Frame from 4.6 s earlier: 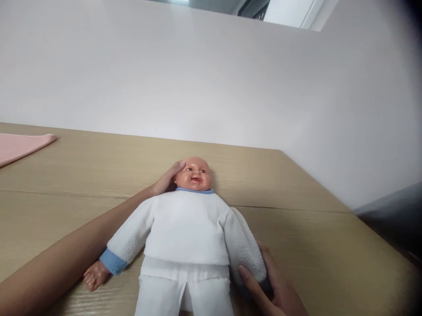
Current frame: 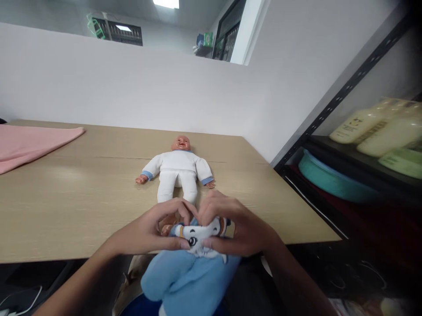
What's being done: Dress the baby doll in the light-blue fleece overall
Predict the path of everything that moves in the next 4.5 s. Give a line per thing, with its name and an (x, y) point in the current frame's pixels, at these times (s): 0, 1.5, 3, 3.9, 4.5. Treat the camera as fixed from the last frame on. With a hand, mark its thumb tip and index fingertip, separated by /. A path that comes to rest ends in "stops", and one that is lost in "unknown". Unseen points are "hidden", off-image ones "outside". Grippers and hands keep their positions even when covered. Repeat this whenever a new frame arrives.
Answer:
light-blue fleece overall: (194, 270) (173, 212) (182, 206) (182, 202) (182, 222)
left hand: (193, 250)/(188, 230) (168, 208)/(174, 196) (170, 195)/(176, 202) (173, 196)/(170, 209) (164, 211)/(161, 209)
right hand: (202, 250)/(207, 234) (194, 189)/(188, 186) (188, 208)/(173, 196) unknown

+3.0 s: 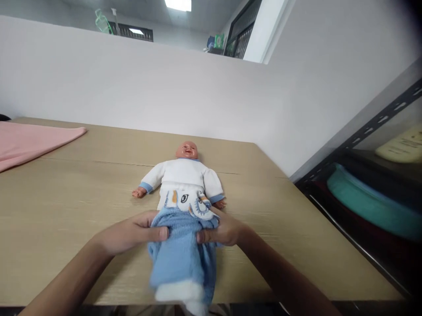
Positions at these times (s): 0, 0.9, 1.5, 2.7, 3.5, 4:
light-blue fleece overall: (184, 244) (185, 235) (184, 259) (177, 271) (179, 243) (182, 233)
left hand: (169, 230)/(177, 234) (173, 228)/(168, 241) (161, 241)/(159, 234) (154, 258)/(158, 238) (155, 230)/(160, 214) (156, 204)/(152, 210)

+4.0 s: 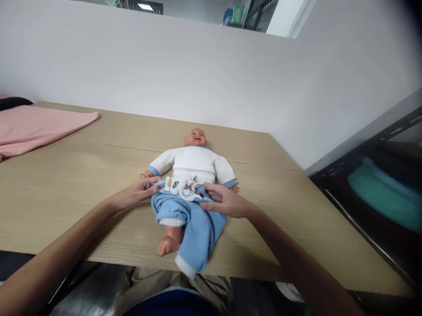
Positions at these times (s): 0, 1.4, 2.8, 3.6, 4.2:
light-blue fleece overall: (190, 215) (204, 215) (205, 205) (201, 205) (215, 233)
left hand: (166, 186)/(162, 192) (209, 198)/(212, 192) (207, 195)/(208, 199) (209, 197)/(210, 200) (212, 229)/(210, 214)
right hand: (196, 206)/(196, 198) (219, 220)/(224, 219) (232, 207)/(224, 213) (222, 200)/(216, 187) (223, 242)/(228, 236)

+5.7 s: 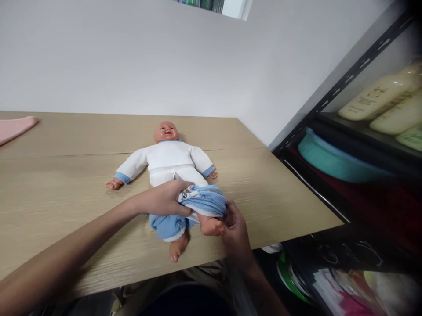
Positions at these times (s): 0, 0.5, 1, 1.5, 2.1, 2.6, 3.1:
light-blue fleece overall: (192, 206) (186, 205) (180, 205) (180, 202) (177, 187) (176, 188) (172, 183)
left hand: (192, 213)/(195, 204) (200, 215)/(190, 197) (163, 196)/(161, 194) (156, 194)/(159, 186) (155, 163)/(151, 165) (154, 168)/(151, 172) unknown
right hand: (209, 214)/(212, 203) (207, 202)/(203, 192) (195, 177)/(197, 185) (195, 178)/(199, 182) (189, 159)/(193, 162) (190, 165)/(191, 169) (194, 157)/(188, 164)

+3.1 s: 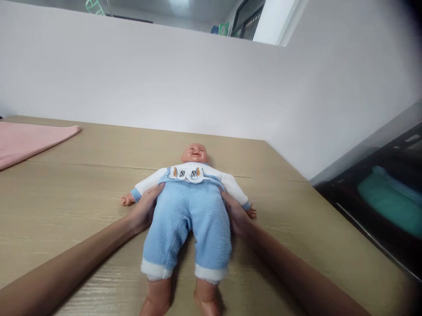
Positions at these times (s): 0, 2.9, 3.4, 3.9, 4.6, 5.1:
light-blue fleece overall: (189, 215) (191, 225) (191, 226) (189, 222) (191, 222) (189, 215)
right hand: (218, 188)/(208, 192) (216, 199)/(217, 211) (216, 197)/(219, 215) (218, 192)/(210, 202) (222, 206)/(224, 211) (212, 202)/(216, 208)

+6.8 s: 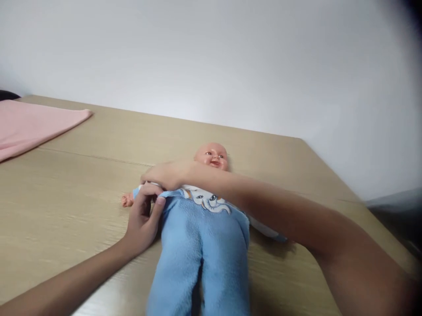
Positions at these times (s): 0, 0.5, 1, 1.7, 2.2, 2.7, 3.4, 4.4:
baby doll in white top: (206, 215) (202, 216) (199, 217) (200, 211) (201, 208) (204, 207) (211, 208) (209, 213)
light-blue fleece overall: (203, 246) (202, 246) (193, 254) (197, 246) (201, 242) (203, 238) (211, 240) (212, 251)
left hand: (170, 196)/(163, 196) (160, 216)/(154, 215) (158, 182)/(154, 186) (168, 170)/(166, 175) unknown
right hand: (156, 191)/(152, 191) (175, 177)/(154, 168) (174, 187)/(159, 188) (184, 178)/(186, 182) (191, 172)/(199, 177) (198, 172)/(207, 180) (226, 183)/(237, 195) (267, 202)/(275, 187)

